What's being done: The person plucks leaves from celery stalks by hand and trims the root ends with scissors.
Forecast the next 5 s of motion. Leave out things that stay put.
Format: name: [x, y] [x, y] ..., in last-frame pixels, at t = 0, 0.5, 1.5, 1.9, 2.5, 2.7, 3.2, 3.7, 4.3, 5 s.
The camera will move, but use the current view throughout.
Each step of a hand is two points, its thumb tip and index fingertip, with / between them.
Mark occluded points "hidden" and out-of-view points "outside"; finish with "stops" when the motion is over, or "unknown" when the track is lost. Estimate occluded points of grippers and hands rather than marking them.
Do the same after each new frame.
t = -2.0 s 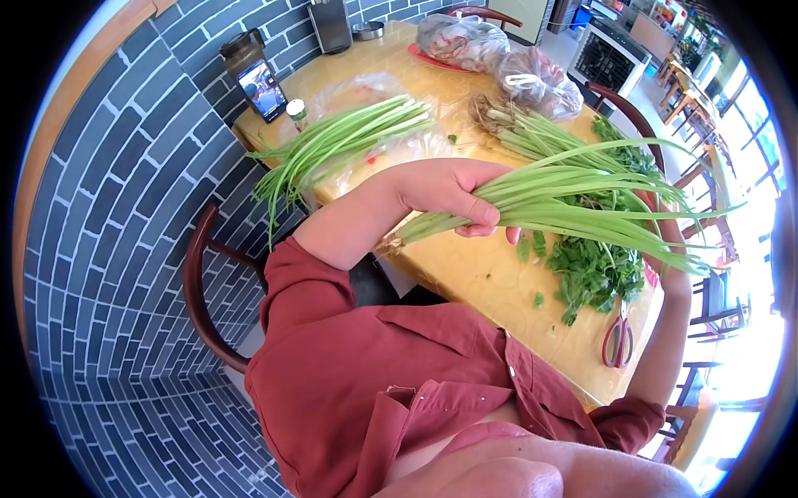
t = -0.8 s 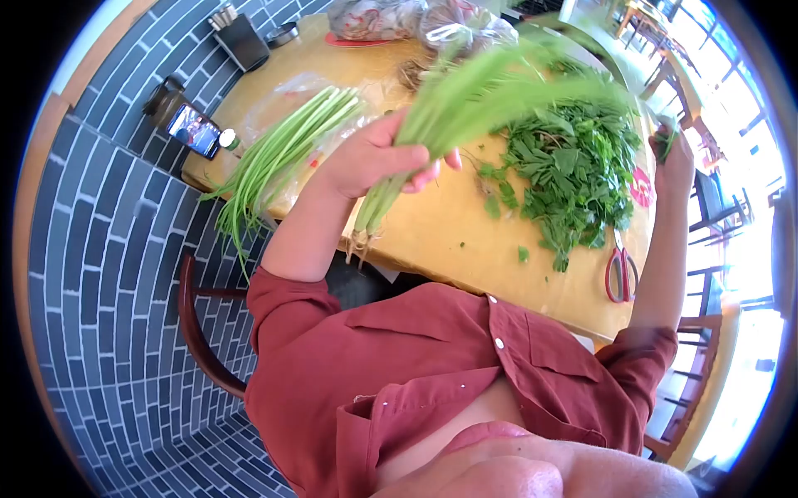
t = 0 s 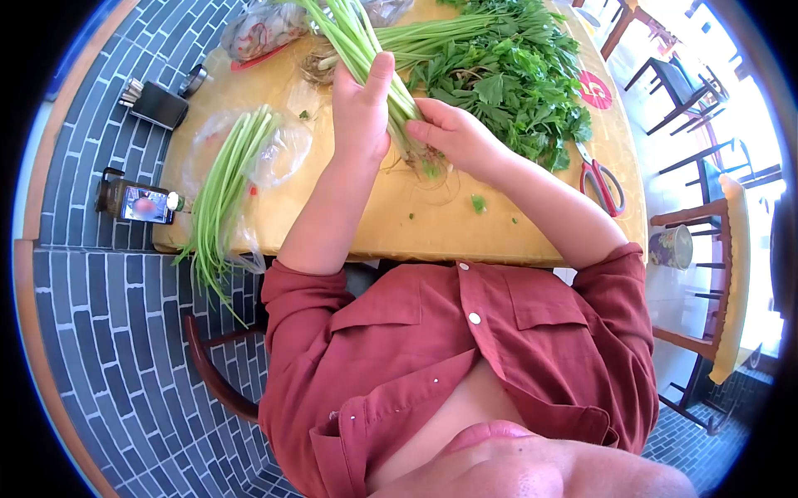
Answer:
bunch of leafless celery stalks: [364, 52] [374, 51] [388, 44] [406, 68] [313, 81] [326, 113] [319, 120] [308, 118] [300, 125] [310, 126]
red and grey scissors: [594, 172] [594, 172] [594, 172] [594, 172] [594, 172] [594, 172] [594, 172] [590, 173] [598, 193] [493, 156]
left hand: [381, 54]/[378, 51] [384, 64]/[387, 49] [422, 111]/[378, 51] [448, 146]/[417, 89] [393, 106]/[391, 67] [408, 108]/[404, 62] [406, 97]/[396, 80] [369, 94]/[360, 79] [356, 100]/[344, 82] [363, 103]/[356, 88]
right hand: [406, 126]/[406, 127] [417, 119]/[413, 118] [411, 149]/[416, 103] [412, 178]/[407, 143] [428, 142]/[427, 107] [450, 119]/[453, 89] [484, 115]/[482, 68] [598, 188]/[602, 165] [620, 192]/[581, 182] [505, 183]/[479, 152]

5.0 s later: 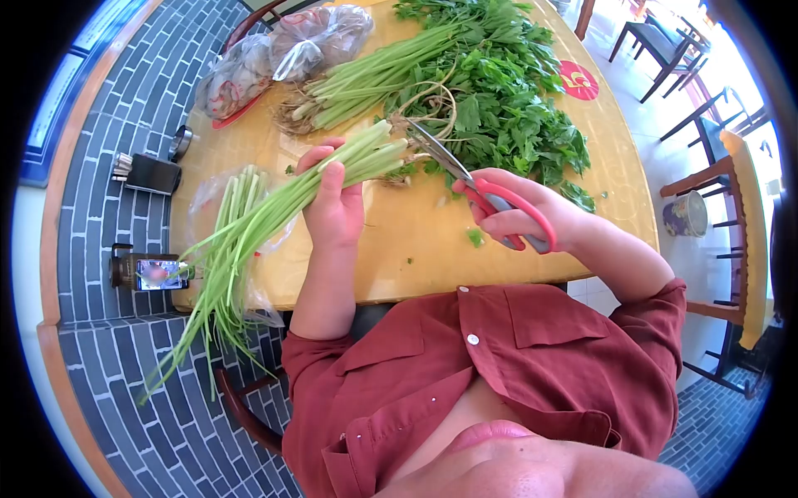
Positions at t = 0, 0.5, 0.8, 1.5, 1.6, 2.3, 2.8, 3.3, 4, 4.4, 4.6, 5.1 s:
bunch of leafless celery stalks: [287, 202] [299, 209] [309, 210] [302, 211] [296, 209] [310, 213] [315, 217] [295, 210] [298, 210] [306, 213] [308, 210] [293, 209]
red and grey scissors: [479, 189] [451, 178] [452, 174] [465, 174] [474, 178] [474, 185] [470, 180] [475, 205] [471, 191] [462, 181] [463, 183] [461, 197]
left hand: [333, 166]/[323, 151] [357, 172]/[342, 152] [372, 174]/[356, 154] [361, 170]/[347, 153] [349, 170]/[335, 153] [373, 184]/[357, 163] [383, 187]/[367, 164] [345, 172]/[332, 155] [357, 174]/[342, 155] [372, 173]/[356, 155] [373, 171]/[357, 154] [337, 167]/[326, 152]
right hand: [490, 228]/[461, 194] [448, 211]/[437, 178] [437, 195]/[436, 168] [455, 182]/[446, 179] [474, 181]/[456, 184] [466, 181]/[460, 197] [461, 181]/[455, 188] [470, 215]/[459, 212] [460, 211]/[458, 189] [451, 194]/[451, 183] [452, 195]/[451, 192] [452, 209]/[448, 203]

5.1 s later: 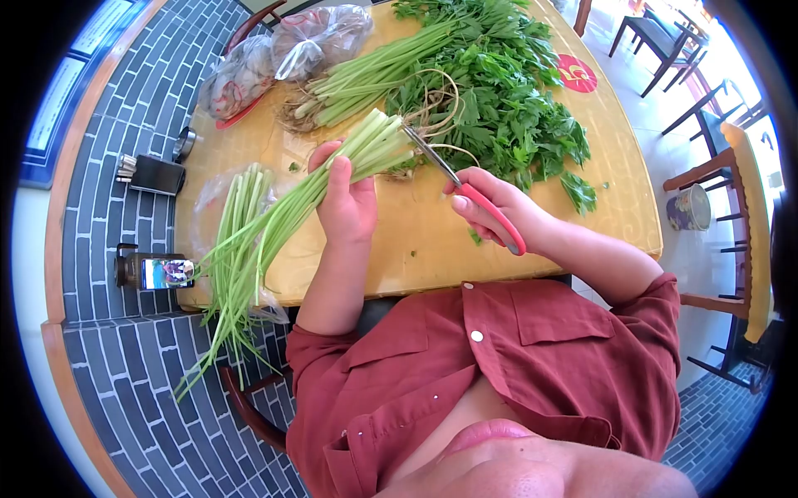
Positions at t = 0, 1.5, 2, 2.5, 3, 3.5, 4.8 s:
bunch of leafless celery stalks: [297, 202] [305, 203] [318, 205] [319, 203] [303, 195] [313, 200] [296, 200]
red and grey scissors: [463, 188] [464, 174] [460, 172] [464, 175] [482, 170] [467, 180] [468, 212]
left hand: [339, 161]/[329, 147] [351, 167]/[336, 147] [367, 175]/[349, 153] [368, 172]/[354, 149] [337, 163]/[327, 147] [353, 170]/[340, 150] [322, 163]/[312, 149]
right hand: [453, 199]/[450, 194] [453, 179]/[449, 178] [447, 180]/[446, 178] [448, 182]/[451, 177] [473, 172]/[461, 179] [459, 179]/[451, 189] [460, 212]/[449, 225]

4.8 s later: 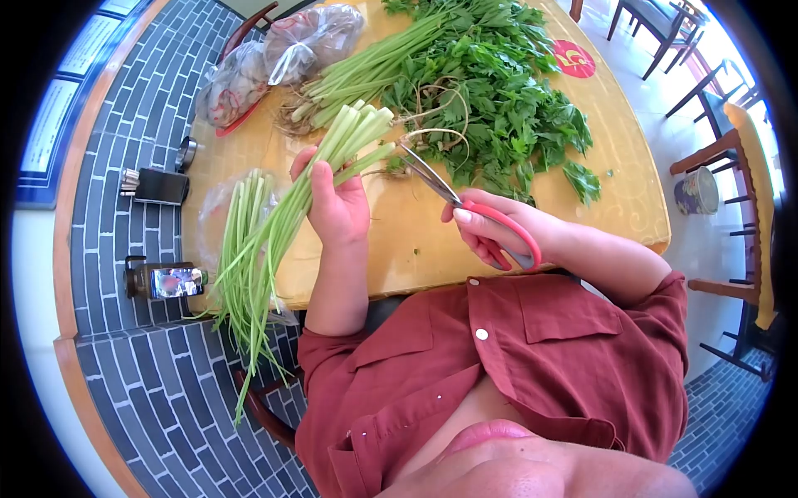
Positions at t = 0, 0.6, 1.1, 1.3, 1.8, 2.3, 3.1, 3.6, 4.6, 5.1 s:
bunch of leafless celery stalks: [293, 205] [304, 207] [314, 206] [313, 207] [303, 212] [311, 210] [158, 313] [230, 273] stops
red and grey scissors: [466, 208] [450, 196] [458, 202] [456, 200] [446, 186] [453, 179] [471, 186] stops
left hand: [317, 167]/[306, 154] [333, 169]/[317, 154] [351, 167]/[333, 153] [348, 168]/[329, 153] [333, 171]/[320, 156] [348, 170]/[336, 154] [145, 246]/[147, 242] [212, 218]/[216, 215] [206, 221]/[215, 212] [222, 217]/[228, 202]
right hand: [458, 209]/[449, 222] [434, 198]/[449, 217] [442, 200]/[446, 216] [444, 197]/[443, 214] [434, 182]/[428, 201] [439, 175]/[434, 191] [464, 179]/[454, 196] [468, 178]/[454, 194] stops

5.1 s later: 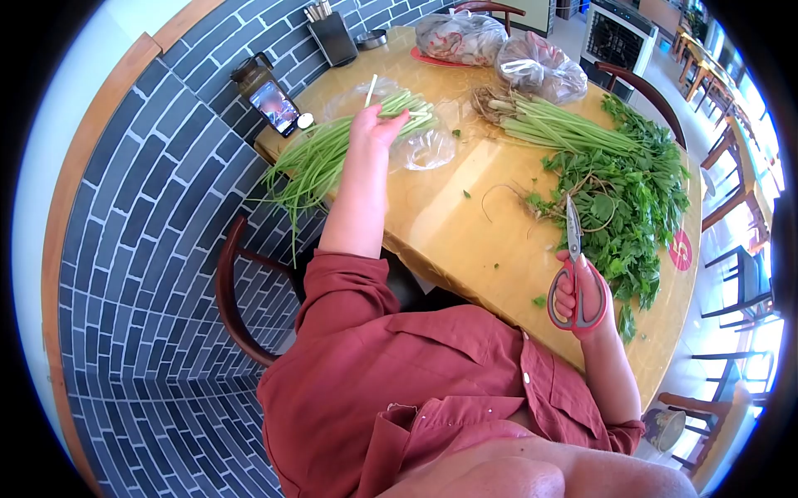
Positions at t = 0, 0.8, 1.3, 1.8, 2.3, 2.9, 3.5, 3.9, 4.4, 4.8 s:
red and grey scissors: [575, 261] [575, 260] [573, 263] [575, 262] [572, 278] [590, 284] stops
leafy celery plant with root: hidden hidden hidden hidden hidden hidden hidden [593, 129] [603, 131] [625, 126]
left hand: [378, 105]/[389, 101] [391, 107]/[405, 109] [383, 143]/[378, 134] [393, 100]/[400, 95] [404, 117]/[407, 104] [523, 140]/[543, 119] [544, 142]/[563, 110] [561, 129]/[571, 114] [565, 117]/[581, 111] [594, 109]/[606, 98]
right hand: [580, 256]/[560, 257] [579, 256]/[560, 257] [575, 260]/[557, 258] [576, 258]/[560, 257] [565, 290]/[576, 273] [581, 307]/[588, 273] stops

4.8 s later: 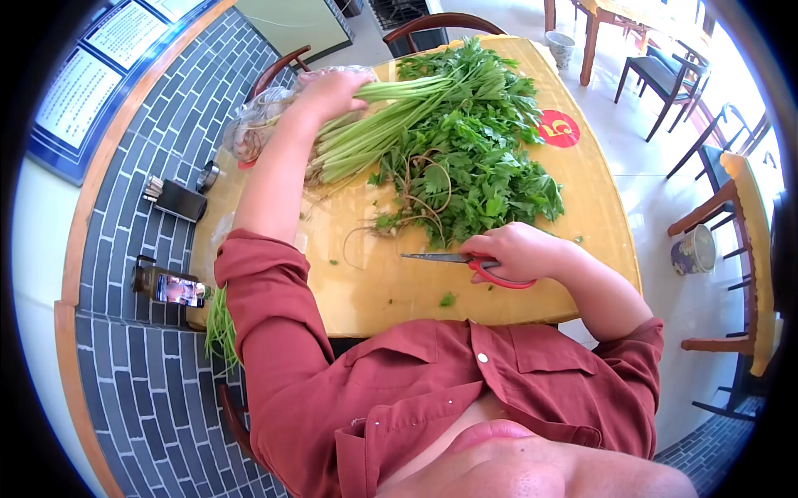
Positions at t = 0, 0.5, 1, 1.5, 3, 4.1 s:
red and grey scissors: [471, 260] [472, 260] [473, 259] [474, 257] [440, 194] [486, 192]
leafy celery plant with root: [405, 88] [400, 75] [424, 9] [357, 8] [354, 149] [357, 153]
left hand: [366, 104]/[370, 83] [354, 95]/[358, 77] outside outside [368, 152]/[382, 144] [401, 168]/[404, 160]
right hand: [479, 282]/[466, 252] [482, 272]/[467, 253] [485, 268]/[473, 251] [485, 269]/[474, 248] [428, 220]/[433, 187] [460, 200]/[463, 171]

